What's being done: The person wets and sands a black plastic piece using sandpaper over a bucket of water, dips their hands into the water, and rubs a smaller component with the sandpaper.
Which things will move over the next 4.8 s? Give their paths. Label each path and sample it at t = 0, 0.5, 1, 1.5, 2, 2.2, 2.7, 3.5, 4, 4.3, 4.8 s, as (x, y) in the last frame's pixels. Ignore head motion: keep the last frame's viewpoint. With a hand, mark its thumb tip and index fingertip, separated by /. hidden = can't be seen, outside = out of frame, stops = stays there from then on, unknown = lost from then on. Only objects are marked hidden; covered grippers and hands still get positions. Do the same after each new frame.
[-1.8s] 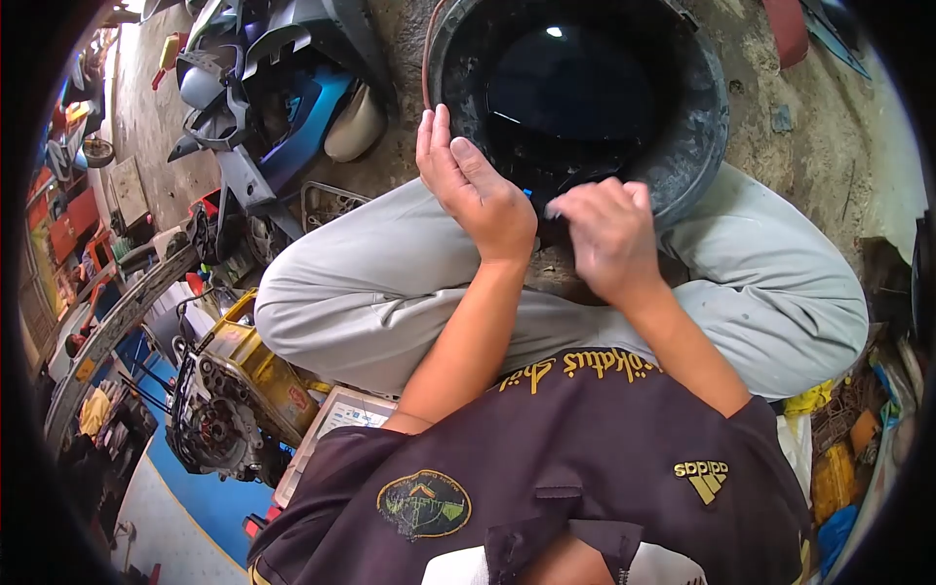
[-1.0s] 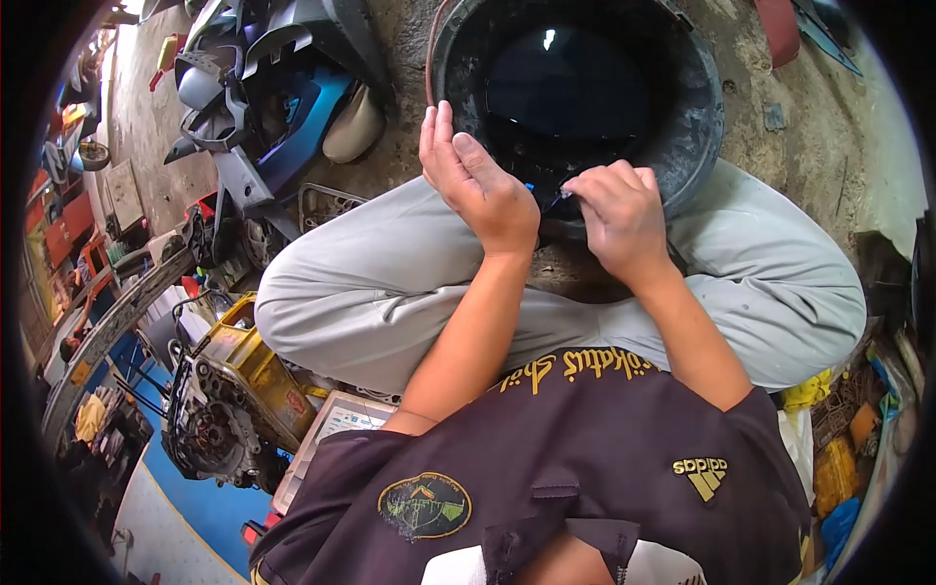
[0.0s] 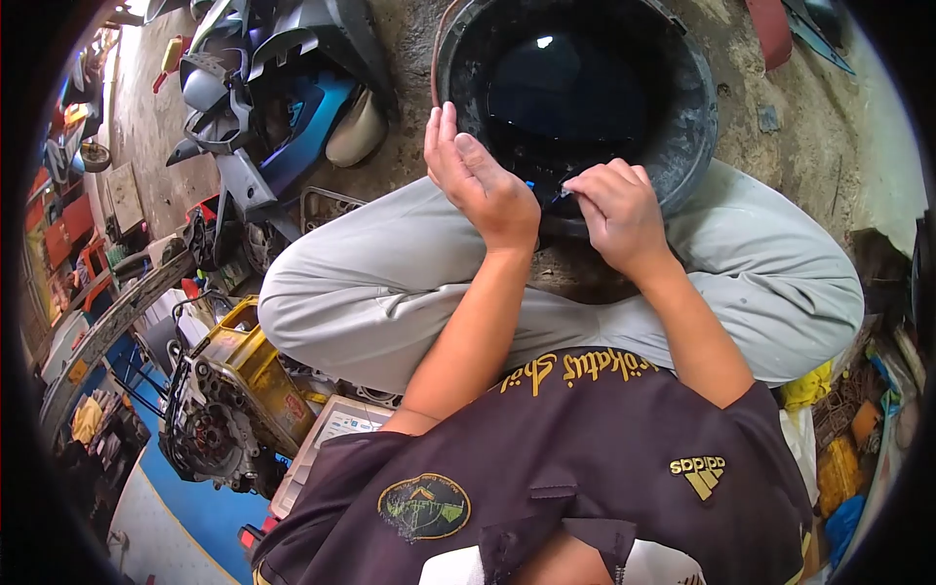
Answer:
small folded piece of sandpaper: (566, 190) (567, 178) (545, 199) (544, 199) (544, 194) (543, 205) (552, 204) (601, 159) (597, 179) (583, 163) (551, 188)
right hand: (573, 201)/(568, 195) (581, 184)/(575, 174) (559, 206)/(551, 200) (558, 202)/(552, 200) (564, 197)/(558, 194) (557, 208)/(549, 206) (560, 214)/(558, 205) (602, 168)/(597, 143) (598, 176)/(597, 149) (585, 174)/(580, 151) (565, 192)/(561, 179)

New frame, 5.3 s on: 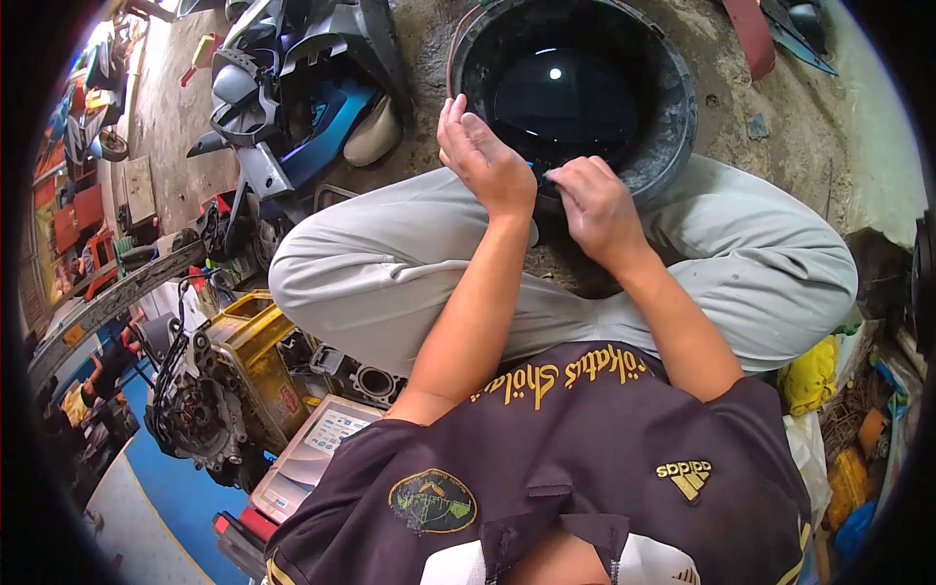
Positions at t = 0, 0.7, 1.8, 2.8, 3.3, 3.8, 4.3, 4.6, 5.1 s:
left hand: (465, 114)/(462, 96) (461, 113)/(460, 96) (451, 126)/(464, 100) (453, 125)/(466, 100) (451, 128)/(466, 102) (448, 130)/(465, 103) (447, 130)/(466, 101) (449, 129)/(467, 100) (454, 125)/(467, 101)

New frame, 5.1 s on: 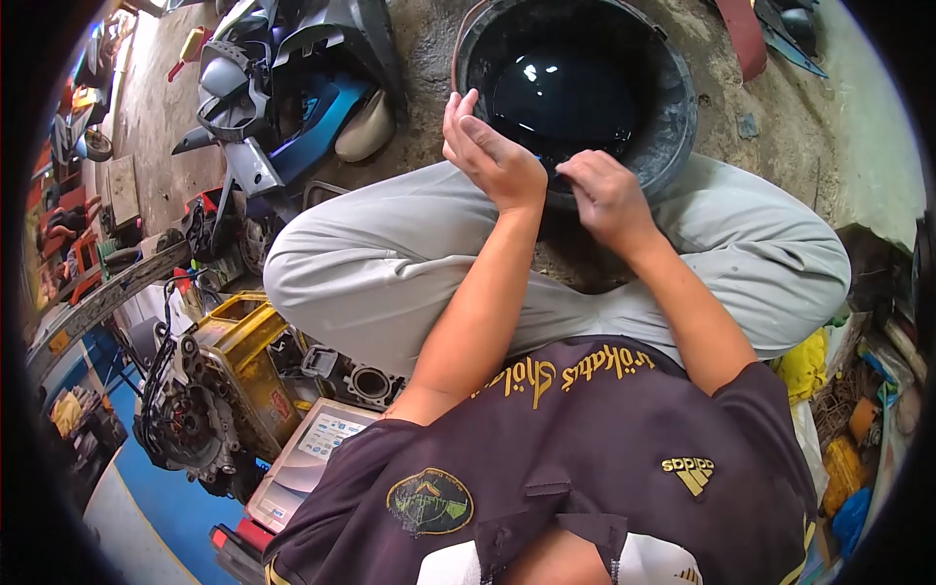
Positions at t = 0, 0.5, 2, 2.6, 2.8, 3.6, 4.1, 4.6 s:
left hand: (464, 116)/(474, 93) (460, 116)/(472, 92) (469, 105)/(451, 107) stops

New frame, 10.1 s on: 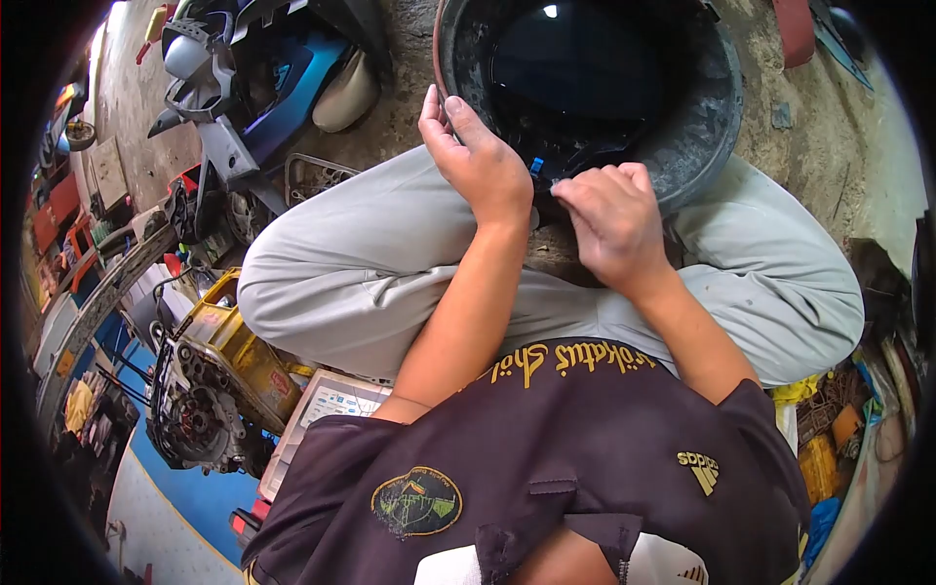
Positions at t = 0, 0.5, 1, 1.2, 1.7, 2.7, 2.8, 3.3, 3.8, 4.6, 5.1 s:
small folded piece of sandpaper: (557, 186) (557, 179) (561, 176) (573, 164) (571, 166) (560, 182) (571, 170) (579, 163) (577, 169) (555, 182) (561, 175)
left hand: (448, 97)/(438, 88) (447, 97)/(436, 86) (440, 101)/(437, 86) (432, 111)/(436, 83) (430, 106)/(439, 80) (442, 101)/(432, 79) stops
right hand: (569, 202)/(562, 191) (567, 200)/(555, 183) (573, 192)/(566, 179) (580, 187)/(574, 172) (576, 181)/(572, 173) (564, 200)/(556, 191) (581, 185)/(572, 173) (584, 176)/(578, 165) (575, 188)/(571, 180) (569, 200)/(562, 192) (572, 195)/(567, 185)

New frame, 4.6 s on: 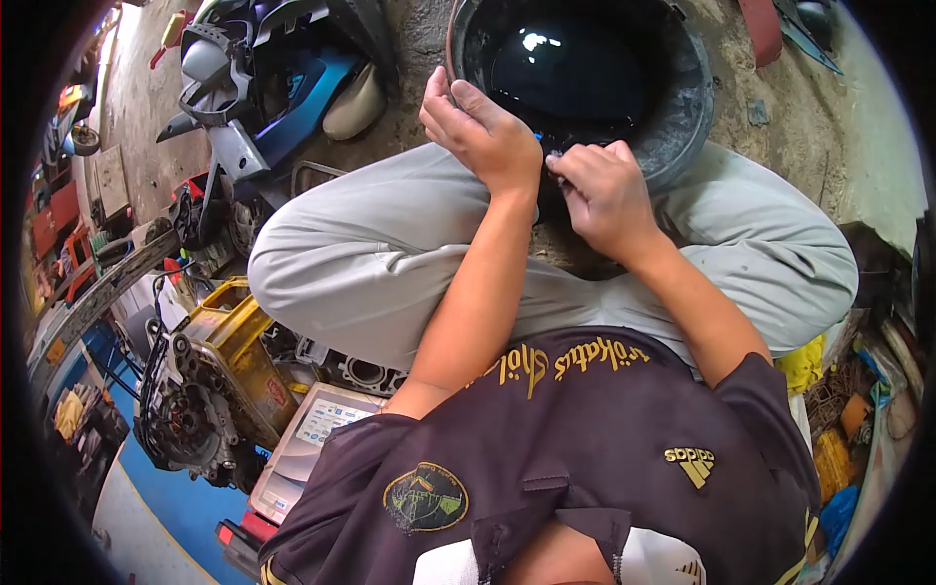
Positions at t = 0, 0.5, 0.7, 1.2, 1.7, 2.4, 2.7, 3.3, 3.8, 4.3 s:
small folded piece of sandpaper: (554, 159) (559, 155) (553, 160) (636, 127) (619, 104) (603, 84) (597, 101) (576, 156) (592, 140) (581, 131)
right hand: (567, 176)/(561, 167) (570, 172)/(565, 162) (561, 181)/(556, 174) (621, 124)/(620, 118) (575, 73)/(578, 70) (598, 76)/(592, 78) (585, 63)/(587, 65) (567, 156)/(563, 148) (576, 142)/(580, 140) (575, 143)/(585, 107)

